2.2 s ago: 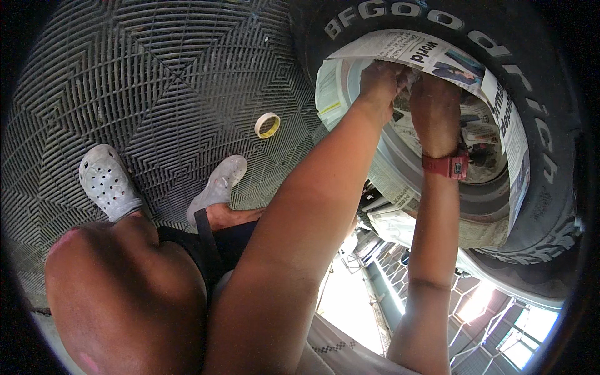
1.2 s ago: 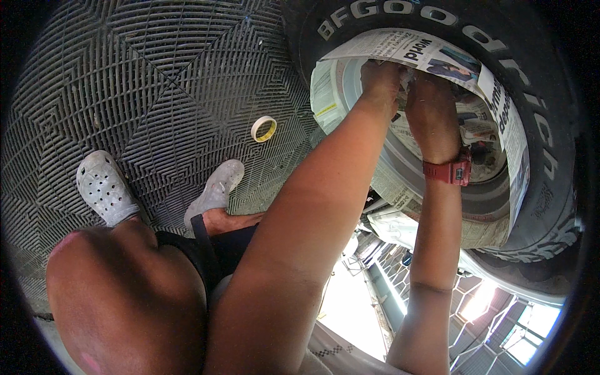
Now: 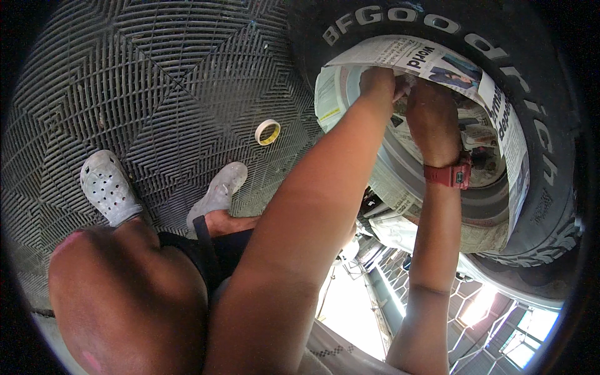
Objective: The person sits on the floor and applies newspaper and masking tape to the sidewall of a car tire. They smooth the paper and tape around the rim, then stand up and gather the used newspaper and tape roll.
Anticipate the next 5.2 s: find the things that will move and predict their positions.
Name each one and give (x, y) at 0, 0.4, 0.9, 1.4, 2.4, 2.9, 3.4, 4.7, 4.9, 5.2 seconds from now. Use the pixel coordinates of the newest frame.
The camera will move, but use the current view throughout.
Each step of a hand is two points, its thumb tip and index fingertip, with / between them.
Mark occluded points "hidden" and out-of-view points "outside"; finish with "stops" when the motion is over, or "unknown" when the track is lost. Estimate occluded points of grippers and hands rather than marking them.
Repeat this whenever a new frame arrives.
left hand: (392, 56)/(396, 61) (407, 84)/(399, 64) (409, 92)/(398, 72) (405, 92)/(398, 76) (400, 90)/(398, 81) (406, 87)/(407, 73) (410, 94)/(410, 78) (413, 99)/(410, 54) (415, 101)/(409, 55) (389, 98)/(382, 57)
right hand: (415, 89)/(414, 81) (416, 88)/(414, 77) (413, 91)/(412, 73) (405, 96)/(403, 65) (411, 85)/(409, 73) (412, 85)/(413, 63) (425, 126)/(435, 95) (279, 181)/(281, 159) (270, 173)/(271, 153) (257, 155)/(258, 138)

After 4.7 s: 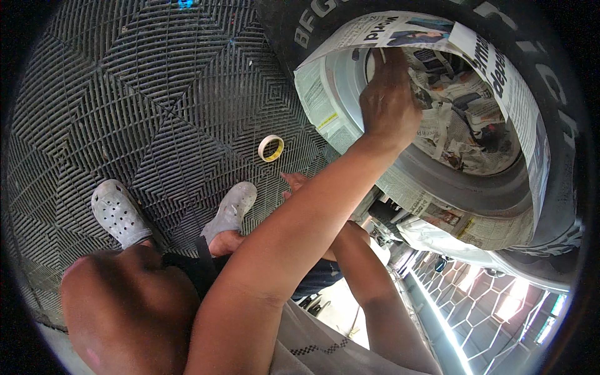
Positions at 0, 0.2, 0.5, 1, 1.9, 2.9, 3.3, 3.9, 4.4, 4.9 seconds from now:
masking tape roll with yellow core: (271, 148) (271, 148) (271, 148) (306, 150) (416, 160) (406, 140) (390, 165) (428, 177) (461, 170) (486, 179)
short strip of masking tape: hidden hidden hidden hidden hidden hidden (405, 135) (426, 92) (484, 145) hidden
left hand: (406, 87)/(391, 38) (410, 89)/(392, 40) (383, 92)/(367, 50) (400, 72)/(394, 29) (465, 107)/(498, 96) (424, 126)/(411, 107) (412, 126)/(406, 120) (423, 94)/(426, 84) (484, 141)/(496, 121) (503, 113)/(502, 91)
right hand: (287, 196)/(287, 174) (278, 188)/(278, 169) (263, 172)/(263, 155) (259, 160)/(260, 148) (414, 174)/(406, 163) (388, 162)/(395, 146) (403, 164)/(400, 144) (412, 185)/(425, 174) (480, 164)/(471, 145) (513, 146)/(509, 138)

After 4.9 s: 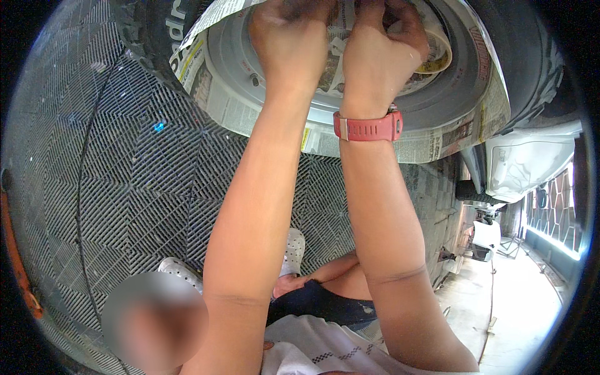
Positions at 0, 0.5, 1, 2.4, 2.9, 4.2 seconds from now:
masking tape roll with yellow core: (429, 51) (431, 43) (430, 41) (427, 28) (430, 24) (435, 35)
left hand: outside outside outside outside (312, 5)/outside (335, 7)/outside

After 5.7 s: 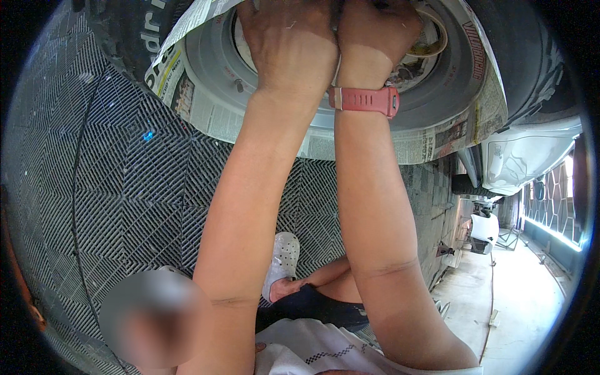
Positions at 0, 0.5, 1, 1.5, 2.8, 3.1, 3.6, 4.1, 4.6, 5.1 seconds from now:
masking tape roll with yellow core: (424, 33) (423, 29) (435, 47) (377, 133) (371, 131) (369, 131) (366, 129) (359, 128) hidden hidden
left hand: (332, 2)/outside outside (352, 3)/outside (323, 13)/outside (279, 17)/outside (298, 1)/outside outside outside (324, 5)/outside (324, 8)/outside
right hand: outside outside (375, 10)/(378, 7) (334, 135)/(331, 126) (337, 128)/(329, 124) (335, 129)/(326, 126) (331, 131)/(324, 128) (325, 131)/(317, 131) (314, 135)/(310, 131) (305, 150)/(305, 132)

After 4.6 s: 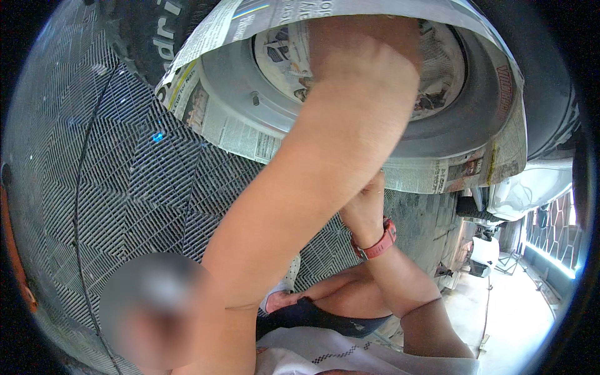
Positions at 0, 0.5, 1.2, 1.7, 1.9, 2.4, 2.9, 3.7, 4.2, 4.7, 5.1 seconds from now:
masking tape roll with yellow core: hidden hidden (352, 159) (352, 160) (353, 158) (350, 157) (318, 157) hidden hidden (338, 176) (351, 149)
left hand: (353, 29)/(342, 12) (353, 33)/(344, 19) (274, 42)/(276, 34) (270, 85)/(260, 67) (276, 84)/(258, 63) (269, 74)/(259, 50) (278, 99)/(271, 81) (296, 101)/(285, 81) (292, 100)/(284, 88) (277, 86)/(266, 72) (331, 71)/(304, 25)
right hand: (328, 163)/(324, 158) (317, 176)/(319, 156) (321, 161)/(314, 159) (322, 161)/(315, 161) (324, 159)/(317, 159) (323, 158)/(316, 159) (296, 153)/(293, 154) (309, 135)/(305, 137) (345, 164)/(337, 166) (324, 170)/(330, 162) (340, 154)/(355, 131)

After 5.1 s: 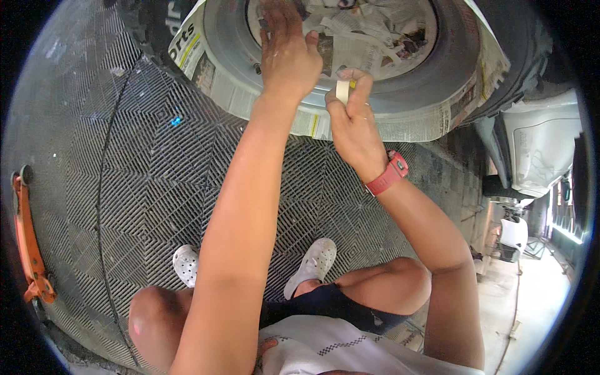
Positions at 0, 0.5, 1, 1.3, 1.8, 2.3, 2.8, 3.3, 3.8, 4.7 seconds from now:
masking tape roll with yellow core: (345, 93) (378, 121) (376, 102) (381, 90) (374, 97) (347, 135) (389, 58) (365, 1) outside outside
short strip of masking tape: hidden hidden hidden hidden hidden (339, 97) (310, 56) (277, 27) (273, 7) hidden
left hand: (316, 32)/outside (353, 23)/outside (354, 11)/outside (377, 1)/outside (367, 93)/(357, 80) (339, 72)/(327, 69) (314, 60)/(309, 49) (262, 33)/(260, 32) (266, 16)/(261, 17) (262, 1)/outside
right hand: (335, 97)/(345, 76) (369, 129)/(382, 101) (369, 111)/(384, 82) (371, 103)/(386, 72) (367, 114)/(378, 73) (343, 120)/(342, 121) (316, 65)/(339, 34) (290, 24)/(305, 18) outside outside

